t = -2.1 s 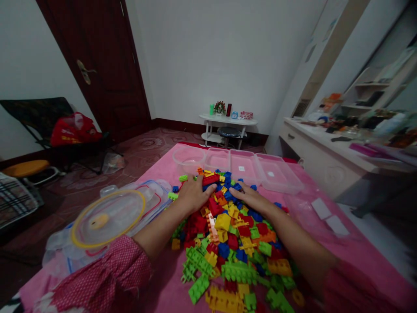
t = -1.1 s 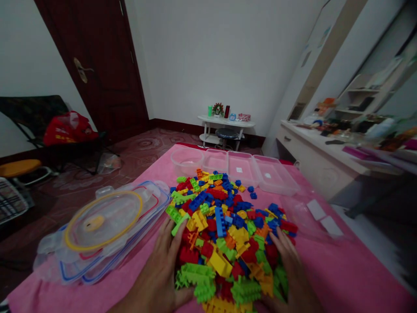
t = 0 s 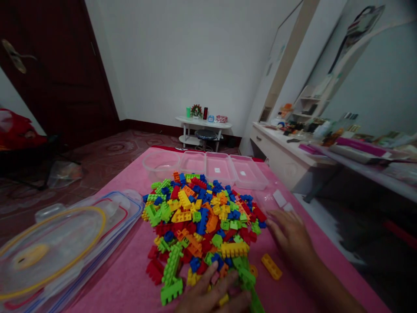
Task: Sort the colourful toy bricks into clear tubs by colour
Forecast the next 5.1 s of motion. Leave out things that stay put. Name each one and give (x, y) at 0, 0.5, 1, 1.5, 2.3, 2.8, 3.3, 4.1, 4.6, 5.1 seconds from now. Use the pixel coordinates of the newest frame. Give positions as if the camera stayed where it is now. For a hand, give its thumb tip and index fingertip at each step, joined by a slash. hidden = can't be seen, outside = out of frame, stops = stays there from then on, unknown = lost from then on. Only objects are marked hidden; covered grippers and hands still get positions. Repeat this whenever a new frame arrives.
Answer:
pile of colourful toy bricks: (202, 230) (199, 218) (205, 222) (205, 227) stops
bunch of red bricks: hidden hidden hidden hidden (193, 183) (193, 183) (193, 183) (197, 186) (187, 155) (195, 163)
left hand: outside/(250, 301) (234, 272)/(239, 231) (211, 225)/(210, 196) (195, 180)/(194, 173) (188, 184)/(192, 180) (188, 180)/(193, 173) (190, 173)/(188, 181) (195, 188)/(200, 181) (187, 149)/(189, 152) (188, 191)/(190, 184)
right hand: (269, 222)/(266, 215) (252, 312)/(244, 267) (224, 216)/(226, 194) (228, 191)/(222, 182) unknown

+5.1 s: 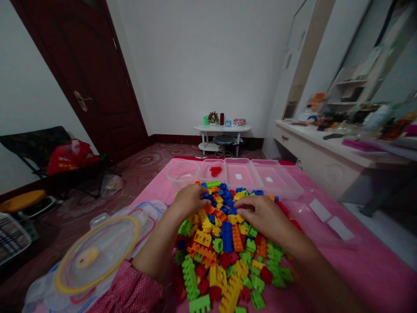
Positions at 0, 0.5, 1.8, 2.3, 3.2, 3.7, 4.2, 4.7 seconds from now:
wide orange brick: (237, 237) (238, 232) (303, 209) stops
long yellow brick: hidden hidden hidden (239, 217) (215, 190) (200, 187) (201, 187) (231, 183)
yellow brick: hidden hidden hidden hidden hidden hidden (217, 220) (236, 201)
left hand: (209, 202)/(210, 194) (210, 201)/(211, 201) (229, 209)/(232, 203) (234, 220)/(237, 208) (220, 193)/(221, 186) (202, 192)/(205, 188) (212, 185)/(207, 200) (222, 191)/(217, 182)
right hand: (242, 209)/(234, 208) (244, 234)/(237, 232) (269, 226)/(255, 205) (259, 218)/(261, 212) (241, 205)/(230, 190) (227, 214)/(216, 208) (221, 208)/(219, 196) (234, 188)/(233, 185)

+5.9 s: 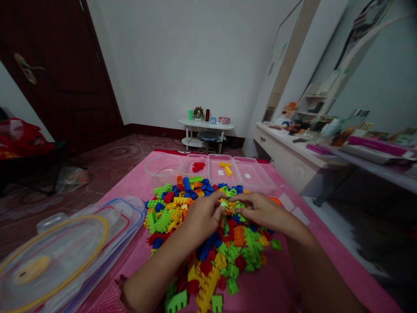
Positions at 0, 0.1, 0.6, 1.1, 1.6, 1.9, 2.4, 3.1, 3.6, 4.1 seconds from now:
pile of colourful toy bricks: (210, 239) (210, 239) (210, 239) (210, 239) (210, 239) (210, 239) (210, 239) (210, 239) (213, 228) (212, 237)
small green brick: (232, 207) (233, 206) (250, 176) (251, 169) stops
small green brick: hidden hidden hidden (230, 193) (243, 171) (246, 168) stops
left hand: (222, 209)/(227, 198) (221, 204)/(225, 195) (216, 201)/(218, 196) (212, 206)/(220, 195) (212, 213)/(220, 203) (203, 199)/(208, 194) (181, 189)/(179, 179) (183, 193)/(184, 183) (157, 236)/(163, 213) (182, 250)/(186, 218)
right hand: (242, 210)/(229, 201) (235, 210)/(223, 196) (247, 177)/(245, 175) (232, 194)/(228, 189) (242, 172)/(242, 168) (234, 185)/(232, 182) (225, 198)/(222, 196) (213, 214)/(207, 211) (164, 289)/(157, 279) (207, 235)/(206, 235)

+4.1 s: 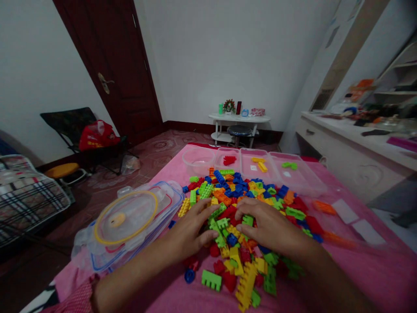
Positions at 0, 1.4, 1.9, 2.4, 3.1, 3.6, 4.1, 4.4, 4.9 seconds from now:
handful of red bricks: (228, 214) (229, 207) (231, 207) (236, 205) (230, 161) stops
bunch of blue bricks: hidden hidden hidden hidden hidden (236, 193) (239, 198) (249, 197) (249, 200)
left hand: (216, 234)/(219, 207) (239, 188)/(236, 187) (244, 196)/(241, 190) (247, 196)/(246, 192) (231, 161)/(230, 154) (221, 184)/(226, 182) (233, 193)/(230, 196) (241, 196)/(244, 192) (271, 210)/(266, 195)
right hand: (241, 226)/(239, 226) (256, 231)/(246, 224) (268, 236)/(259, 233) (253, 212)/(248, 202) (264, 188)/(259, 182) (259, 207)/(238, 192) (252, 209)/(245, 200) (257, 205)/(252, 197) (255, 205)/(244, 189)

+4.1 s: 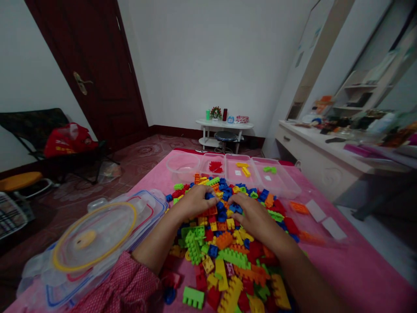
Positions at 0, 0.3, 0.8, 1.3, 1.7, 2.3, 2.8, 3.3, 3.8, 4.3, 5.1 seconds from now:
round clear plastic tub: (183, 165) (183, 165) (183, 165) (183, 165) (183, 165) (183, 165) (183, 165) (182, 166) (181, 171) stops
bunch of blue bricks: (223, 204) (232, 203) (231, 206) (229, 208) (188, 150) (184, 175) stops
left hand: (217, 199)/(214, 202) (225, 202)/(228, 198) (250, 216)/(247, 199) (237, 204)/(239, 197) (198, 153)/(186, 140) (191, 187)/(184, 185) (198, 187)/(196, 191) (193, 170)/(194, 158) (188, 181)/(190, 182) (200, 182)/(206, 172) (213, 211)/(213, 206)
right hand: (236, 214)/(229, 205) (240, 210)/(236, 203) (237, 210)/(227, 195) (243, 209)/(233, 191) (239, 210)/(231, 194) (232, 216)/(223, 208) (233, 215)/(224, 210) (232, 214)/(225, 210) (234, 213)/(226, 210) (236, 208)/(229, 201) (228, 198)/(219, 187)

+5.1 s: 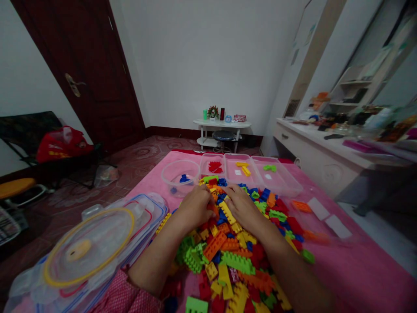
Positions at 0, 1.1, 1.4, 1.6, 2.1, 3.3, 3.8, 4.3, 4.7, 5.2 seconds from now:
bunch of small orange bricks: hidden (235, 190) (224, 187) (223, 189) (235, 201) (317, 225) stops
long orange brick: (215, 245) (215, 245) (215, 245) (215, 245) (215, 245) (216, 242) (227, 204) (270, 192) (287, 199) (311, 208)
long orange brick: hidden hidden hidden hidden hidden (259, 224) (243, 204) (277, 196) (293, 205) (314, 219)
green brick: hidden hidden hidden hidden hidden hidden hidden hidden (262, 219) (250, 209)
left hand: (215, 214)/(214, 209) (199, 184)/(200, 186) (212, 191)/(215, 180) (220, 196)/(224, 182) (230, 199)/(224, 201) (218, 248)/(212, 236) (222, 197)/(219, 193) (239, 206)/(236, 202) (240, 228)/(246, 218) (243, 206)/(239, 193)
right hand: (229, 200)/(220, 188) (237, 180)/(242, 191) (229, 184)/(226, 178) (230, 191)/(229, 181) (240, 203)/(235, 194) (264, 225)/(257, 218) (242, 209)/(239, 201) (263, 198)/(269, 200) (288, 200)/(288, 196) (242, 212)/(237, 205)

